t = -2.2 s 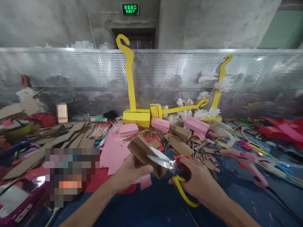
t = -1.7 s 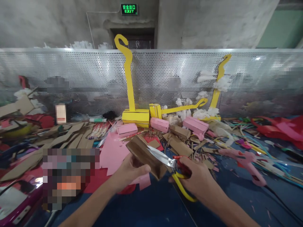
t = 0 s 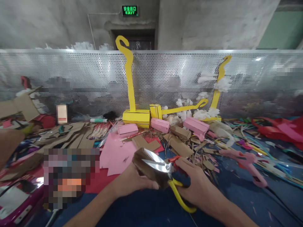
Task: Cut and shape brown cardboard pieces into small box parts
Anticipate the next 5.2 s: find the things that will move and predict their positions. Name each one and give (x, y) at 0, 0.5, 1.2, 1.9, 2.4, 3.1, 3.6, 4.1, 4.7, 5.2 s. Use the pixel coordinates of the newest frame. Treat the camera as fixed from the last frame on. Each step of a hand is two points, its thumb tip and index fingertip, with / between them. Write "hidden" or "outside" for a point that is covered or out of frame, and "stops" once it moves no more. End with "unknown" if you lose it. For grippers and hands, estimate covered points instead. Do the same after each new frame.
folded brown cardboard piece: (149, 169) (149, 169) (151, 173) (153, 171) (145, 147) (140, 151) (144, 152) (140, 153) (139, 161) (145, 162)
scissors with red and yellow handles: (169, 168) (168, 168) (168, 171) (174, 167) (187, 149) (180, 154) (176, 156) (173, 162) (174, 160) (181, 152)
left hand: (160, 190)/(157, 168) (160, 191)/(158, 167) (163, 200)/(163, 176) (162, 195)/(160, 167) (149, 151)/(149, 147) (138, 143)/(148, 144) (153, 163)/(147, 144) (153, 163)/(145, 149) (143, 148)/(142, 145) (147, 160)/(150, 152)
right hand: (176, 180)/(175, 175) (172, 182)/(175, 177) (171, 184)/(175, 174) (171, 174)/(183, 177) (182, 155)/(180, 162) (176, 162)/(174, 159) (173, 165)/(172, 160) (167, 177)/(170, 168) (169, 173)/(170, 163) (176, 161)/(176, 159)

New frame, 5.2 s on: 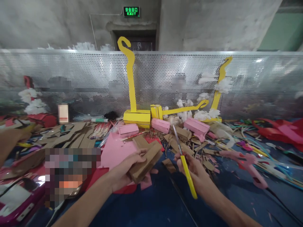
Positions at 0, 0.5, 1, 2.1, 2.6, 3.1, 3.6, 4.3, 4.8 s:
folded brown cardboard piece: (146, 161) (157, 172) (153, 159) (137, 143) (137, 141) (137, 142) (136, 140) (139, 143) (142, 145)
scissors with red and yellow handles: (181, 153) (192, 152) (189, 153) (171, 161) (170, 162) (169, 162) (169, 162) (172, 160) (170, 164)
left hand: (148, 160)/(151, 152) (148, 166)/(159, 154) (158, 168)/(158, 153) (139, 148)/(138, 145) (138, 147)/(138, 142) (138, 145)/(138, 140) (136, 145)/(135, 142) (141, 149)/(140, 143) (143, 152)/(141, 145)
right hand: (177, 161)/(177, 159) (177, 161)/(179, 162) (172, 169)/(174, 168) (181, 175)/(175, 163) (180, 177)/(174, 166) (177, 175)/(174, 169) (178, 176)/(176, 173) (172, 181)/(176, 160) (179, 181)/(177, 174)

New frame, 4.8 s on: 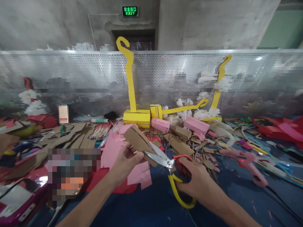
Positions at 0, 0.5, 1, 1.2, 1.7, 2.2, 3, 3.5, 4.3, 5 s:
folded brown cardboard piece: (142, 145) (141, 145) (144, 148) (144, 149) (144, 149) (145, 147) (143, 147) (146, 149) (142, 156) (144, 157)
scissors with red and yellow handles: (170, 164) (171, 163) (171, 163) (171, 164) (171, 164) (173, 160) (172, 159) (170, 162) (177, 154) (174, 155)
left hand: (143, 152)/(141, 145) (142, 151)/(141, 143) (146, 156)/(146, 148) (147, 156)/(146, 148) (145, 154)/(146, 147) (146, 152)/(146, 145) (143, 152)/(143, 145) (148, 158)/(146, 150) (140, 149)/(149, 155) (149, 155)/(150, 151)
right hand: (179, 180)/(177, 173) (179, 179)/(180, 175) (172, 181)/(175, 164) (173, 177)/(176, 168) (173, 176)/(181, 176) (173, 177)/(176, 160) (177, 171)/(176, 161) (179, 177)/(175, 164) (175, 170)/(179, 155) (174, 172)/(177, 161)

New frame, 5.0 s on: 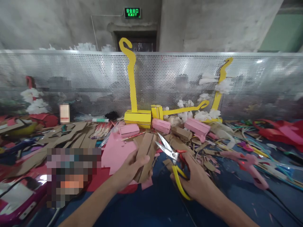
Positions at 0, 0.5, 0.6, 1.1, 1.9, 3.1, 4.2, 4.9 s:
folded brown cardboard piece: (145, 157) (144, 155) (144, 155) (144, 154) (147, 153) (142, 154) (151, 155) (150, 154)
scissors with red and yellow handles: (174, 156) (174, 158) (173, 158) (174, 157) (173, 158) (175, 155) (177, 156) (179, 161)
left hand: (150, 155)/(151, 152) (152, 154)/(150, 146) (152, 155)/(149, 144) (152, 157)/(146, 139) (154, 159)/(144, 142) (143, 146)/(152, 147) (141, 154)/(153, 148) (141, 147)/(142, 150)
right hand: (174, 172)/(178, 162) (180, 170)/(178, 157) (180, 169)/(178, 157) (180, 168)/(178, 155) (180, 169)/(178, 165) (175, 167)/(179, 164) (174, 166)/(174, 159) (175, 169)/(171, 163)

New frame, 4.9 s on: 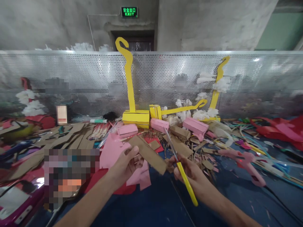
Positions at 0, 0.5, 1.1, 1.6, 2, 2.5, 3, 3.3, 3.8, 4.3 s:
folded brown cardboard piece: (148, 154) (140, 150) (134, 143) (134, 144) (134, 144) (134, 144) (134, 142) (135, 145) stops
scissors with red and yellow handles: (178, 160) (169, 163) (167, 166) (168, 167) (168, 167) (168, 167) (170, 160) (168, 162) (167, 166) (168, 166)
left hand: (138, 148)/(140, 150) (136, 142)/(140, 143) (137, 146)/(138, 136) (139, 148)/(140, 140) (137, 148)/(138, 136) (136, 148)/(138, 139) (134, 146)/(137, 142) stops
right hand: (173, 168)/(169, 162) (167, 177)/(172, 172) (171, 179)/(172, 172) (171, 181)/(176, 177) (171, 183)/(179, 180) (171, 184)/(180, 182) (170, 180)/(174, 163) (174, 176)/(171, 164) (176, 180)/(175, 176) (174, 180)/(178, 180)

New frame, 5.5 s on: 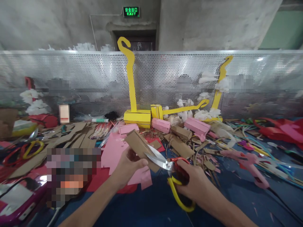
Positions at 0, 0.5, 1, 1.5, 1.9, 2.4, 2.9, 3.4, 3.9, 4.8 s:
folded brown cardboard piece: (143, 151) (143, 151) (146, 154) (148, 157) (150, 159) (149, 158) (151, 163) (152, 157) (153, 161) (153, 161)
left hand: (148, 161)/(146, 147) (150, 161)/(148, 147) (153, 169)/(151, 153) (156, 170)/(153, 154) (156, 172)/(153, 155) (155, 169)/(152, 153) (158, 177)/(157, 157) (151, 163)/(149, 146) (153, 165)/(150, 151) (154, 167)/(150, 146)
right hand: (174, 181)/(177, 177) (171, 180)/(175, 170) (173, 180)/(177, 174) (171, 182)/(174, 164) (178, 179)/(177, 172) (175, 177)/(175, 170) (181, 181)/(176, 174) (178, 177)/(178, 174) (178, 178)/(171, 162) (177, 180)/(171, 159)

